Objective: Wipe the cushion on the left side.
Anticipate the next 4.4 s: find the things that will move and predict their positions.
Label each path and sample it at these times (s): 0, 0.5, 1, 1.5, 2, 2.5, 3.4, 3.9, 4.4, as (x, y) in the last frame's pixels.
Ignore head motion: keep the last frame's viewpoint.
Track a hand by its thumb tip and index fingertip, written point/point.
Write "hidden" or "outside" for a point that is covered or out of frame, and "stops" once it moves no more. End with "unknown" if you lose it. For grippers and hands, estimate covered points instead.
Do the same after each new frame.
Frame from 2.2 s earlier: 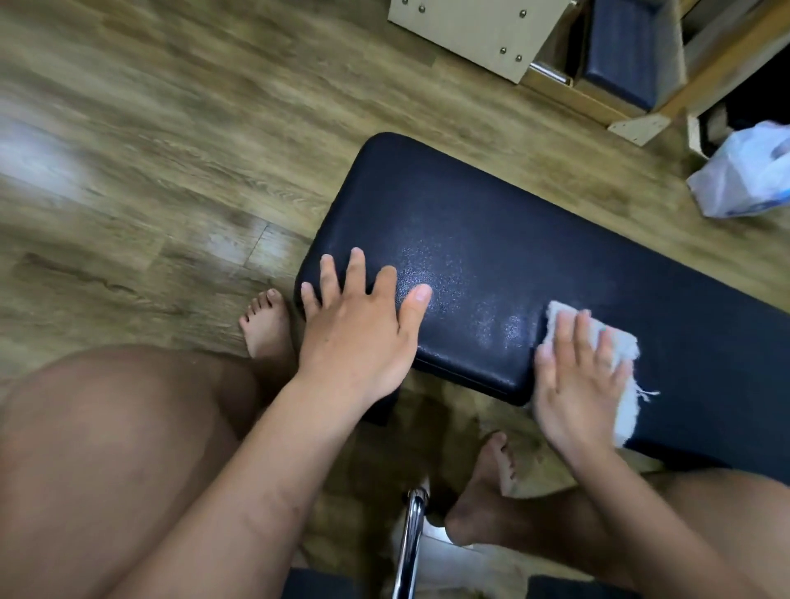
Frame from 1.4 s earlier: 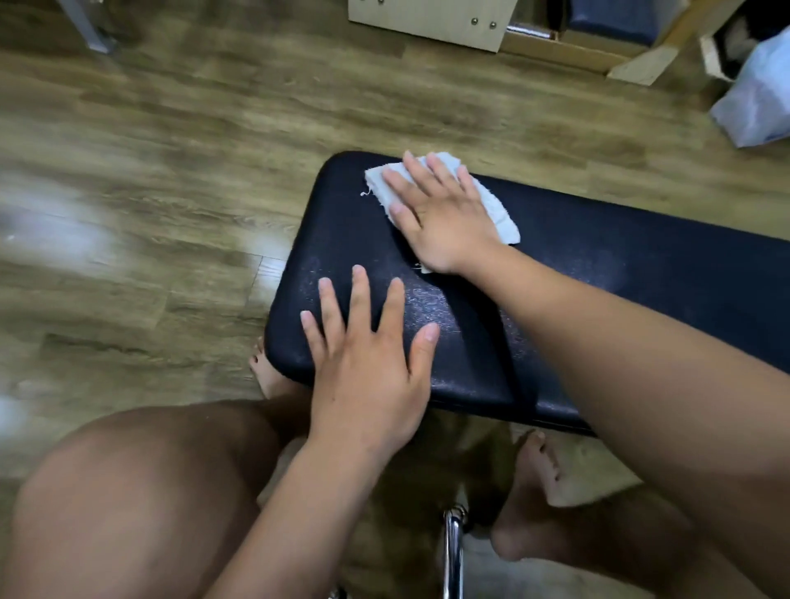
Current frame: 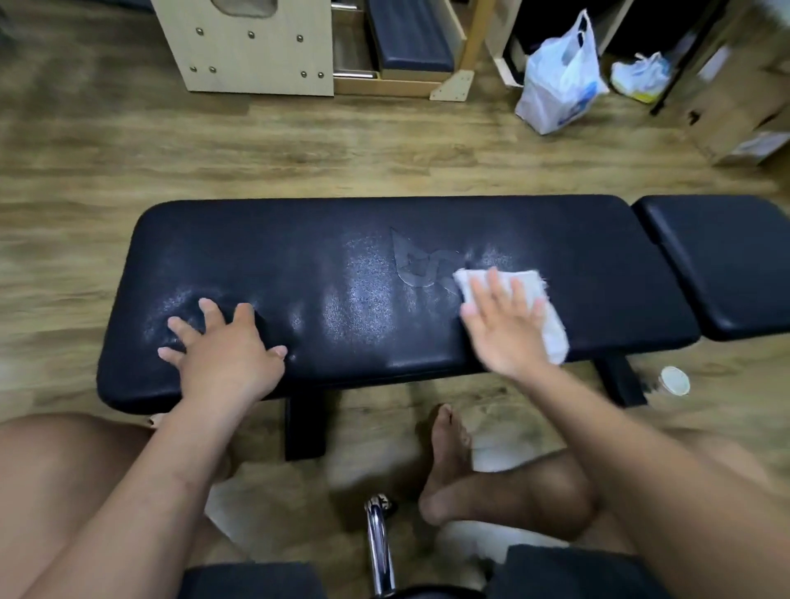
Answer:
small white towel: (513, 315) (265, 351) (215, 316) (457, 285) (670, 279) (542, 328) (151, 359) (345, 348) (363, 334)
left hand: (278, 343)/(244, 310) (183, 320)/(179, 304) (202, 290)/(195, 278) (316, 316)/(270, 286) (319, 317)/(269, 285) (320, 316)/(270, 288) (62, 334)/(82, 337) (140, 327)/(132, 323) (155, 309)/(179, 307)
right hand: (459, 305)/(465, 274) (198, 392)/(186, 325) (198, 327)/(202, 276) (423, 286)/(424, 251) (645, 274)/(656, 270) (501, 331)/(526, 301) (90, 417)/(57, 356) (328, 390)/(314, 342) (302, 373)/(319, 319)

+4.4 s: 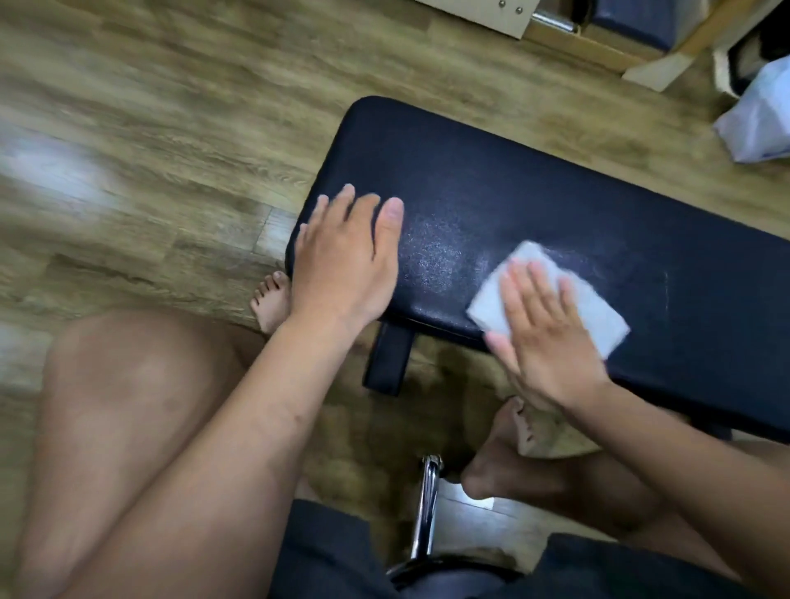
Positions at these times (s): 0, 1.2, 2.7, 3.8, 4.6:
small white towel: (547, 309) (758, 391) (650, 397) (445, 237) (341, 149)
left hand: (389, 203)/(379, 209) (564, 334)/(544, 294) (623, 380)/(630, 369) (350, 291)/(342, 279) (406, 310)/(394, 293)
right hand: (470, 322)/(495, 274) (720, 412)/(720, 358) (713, 338)/(656, 343) (399, 263)/(389, 230) (299, 192)/(304, 203)

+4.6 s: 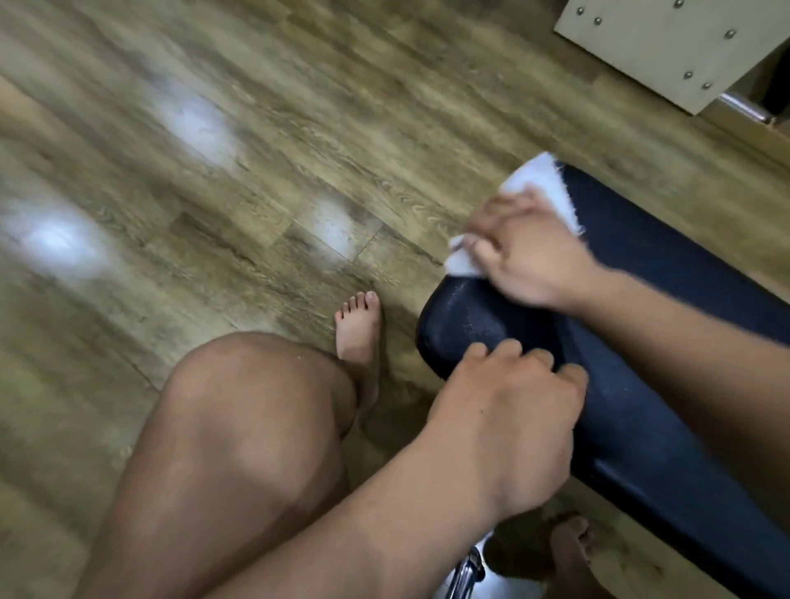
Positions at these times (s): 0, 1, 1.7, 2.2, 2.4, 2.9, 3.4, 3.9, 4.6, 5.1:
small white towel: (521, 216) (732, 300) outside outside outside outside outside (687, 528) outside outside
left hand: (558, 442)/(548, 415) (694, 485)/(697, 384) (663, 488)/(658, 397) (625, 460)/(647, 387) (639, 461)/(650, 380) (655, 467)/(662, 379) (670, 473)/(672, 386) (696, 453)/(695, 430) outside/(734, 598) (757, 531)/(770, 481)
right hand: (459, 250)/(452, 256) (755, 302)/(754, 271) outside outside outside outside outside (742, 531)/(725, 502) outside outside

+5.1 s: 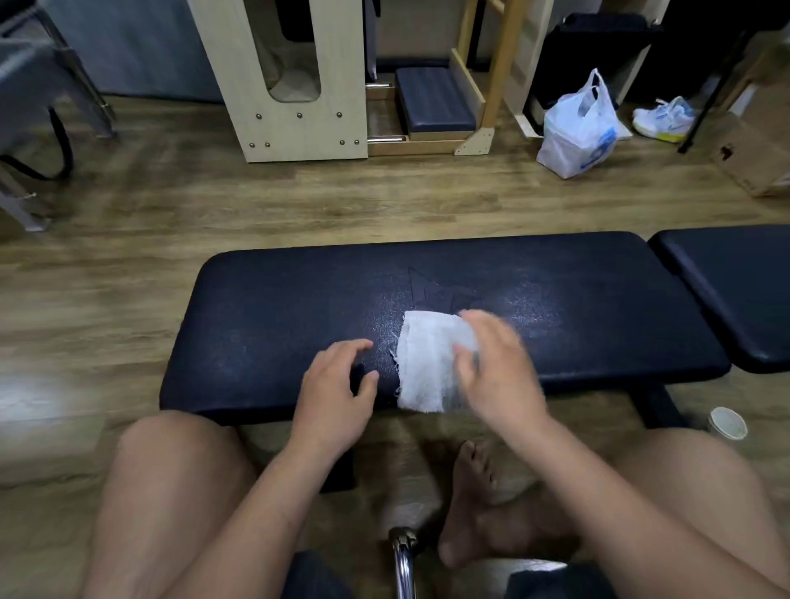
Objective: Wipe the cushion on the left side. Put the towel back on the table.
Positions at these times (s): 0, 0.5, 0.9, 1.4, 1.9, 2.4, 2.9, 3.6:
small white towel: (438, 359) (492, 303) (754, 383) (585, 533) (696, 515) outside hidden hidden
left hand: (373, 367)/(367, 340) (386, 379)/(359, 337) (385, 379)/(361, 341) (587, 493)/(583, 483) (678, 481)/(687, 454) outside unknown
right hand: (458, 344)/(463, 317) (480, 319)/(484, 288) (770, 370)/(762, 384) (602, 474)/(541, 485) outside/(758, 497) outside unknown

